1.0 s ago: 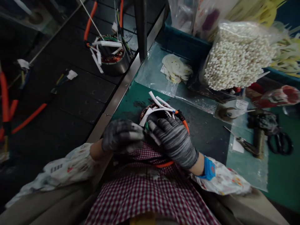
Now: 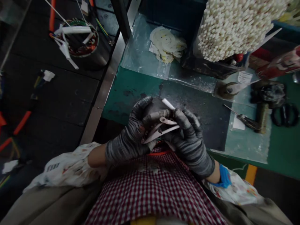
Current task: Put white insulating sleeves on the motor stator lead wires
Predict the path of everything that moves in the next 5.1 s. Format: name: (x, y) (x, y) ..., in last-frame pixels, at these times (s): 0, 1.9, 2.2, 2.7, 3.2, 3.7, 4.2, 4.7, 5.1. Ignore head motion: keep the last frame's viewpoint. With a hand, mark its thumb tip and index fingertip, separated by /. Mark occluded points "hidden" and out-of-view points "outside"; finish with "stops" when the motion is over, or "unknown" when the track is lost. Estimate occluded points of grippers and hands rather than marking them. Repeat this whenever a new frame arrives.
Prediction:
motor stator with orange cable and white sleeves: (159, 122) (159, 102) (157, 102) (158, 104) (160, 104) (156, 103) stops
curved green circuit board: hidden (168, 108) (154, 111) (163, 113) (164, 113) hidden hidden hidden hidden
white zip tie: hidden hidden hidden (260, 74) (174, 132) (160, 97) (170, 102) (171, 100) (169, 104)
left hand: (159, 137)/(165, 113) (153, 109)/(158, 106) (150, 118)/(159, 112) (151, 116)/(158, 115) (163, 118)/(160, 115) (163, 118)/(163, 115) (162, 119)/(162, 114) (165, 117)/(162, 113) (163, 118)/(159, 114)
right hand: (167, 131)/(173, 115) (173, 90)/(169, 82) (232, 55)/(244, 50) (284, 67)/(297, 67) (195, 150)/(182, 141) (160, 105)/(161, 106) (166, 112)/(164, 108) (170, 117)/(166, 114) (168, 112)/(166, 108)

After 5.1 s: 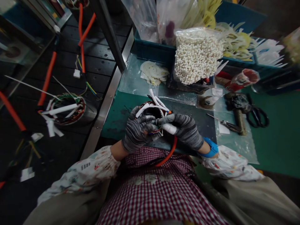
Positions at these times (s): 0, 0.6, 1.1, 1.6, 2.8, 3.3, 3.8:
curved green circuit board: hidden (158, 126) (144, 128) (159, 128) (162, 119) stops
white zip tie: (161, 119) (160, 131) (166, 124) (171, 119) (172, 105) stops
left hand: (158, 131)/(154, 128) (159, 131)/(158, 126) (141, 126)/(151, 127) (143, 133)/(148, 129) (155, 131)/(152, 127) stops
right hand: (161, 125)/(159, 122) (158, 141)/(156, 140) (157, 116)/(160, 100) (158, 100)/(153, 86) unknown

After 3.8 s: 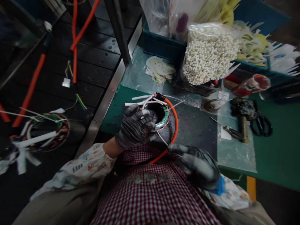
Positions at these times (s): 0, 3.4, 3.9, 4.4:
motor stator with orange cable and white sleeves: (156, 117) (155, 126) (163, 124) (172, 122)
curved green circuit board: (165, 117) (162, 135) (169, 132) (177, 129)
white zip tie: (176, 105) (180, 147) (185, 139) (190, 131)
white zip tie: (162, 139) (156, 157) (166, 154) (177, 151)
small white glue bottle: (216, 104) (165, 149) (169, 148) (188, 141)
left hand: (156, 132)/(154, 125) (151, 130)/(150, 114) unknown
right hand: (168, 151)/(161, 144) (163, 150)/(158, 140) (162, 146)/(158, 145) (178, 140)/(179, 140)

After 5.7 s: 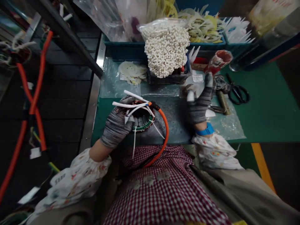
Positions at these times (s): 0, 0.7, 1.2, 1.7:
motor stator with orange cable and white sleeves: (140, 116) (152, 119) (145, 117) (141, 121)
curved green circuit board: (144, 126) (156, 128) (151, 125) (148, 129)
white zip tie: (158, 131) (171, 133) (163, 128) (159, 135)
white zip tie: (135, 142) (153, 148) (147, 145) (146, 149)
small white glue bottle: (194, 90) (183, 118) (174, 144) (152, 141)
left hand: (132, 115)/(137, 99) (152, 123)/(156, 107) (137, 113)/(140, 102) (132, 126)/(137, 111)

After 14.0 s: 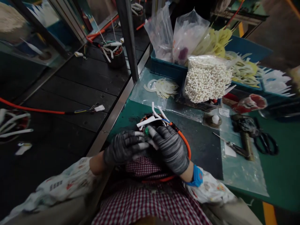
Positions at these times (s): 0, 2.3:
motor stator with orange cable and white sleeves: (155, 128) (177, 141)
left hand: (141, 150)/(149, 149) (172, 150)/(180, 132)
right hand: (147, 137)/(144, 128) (177, 153)/(175, 141)

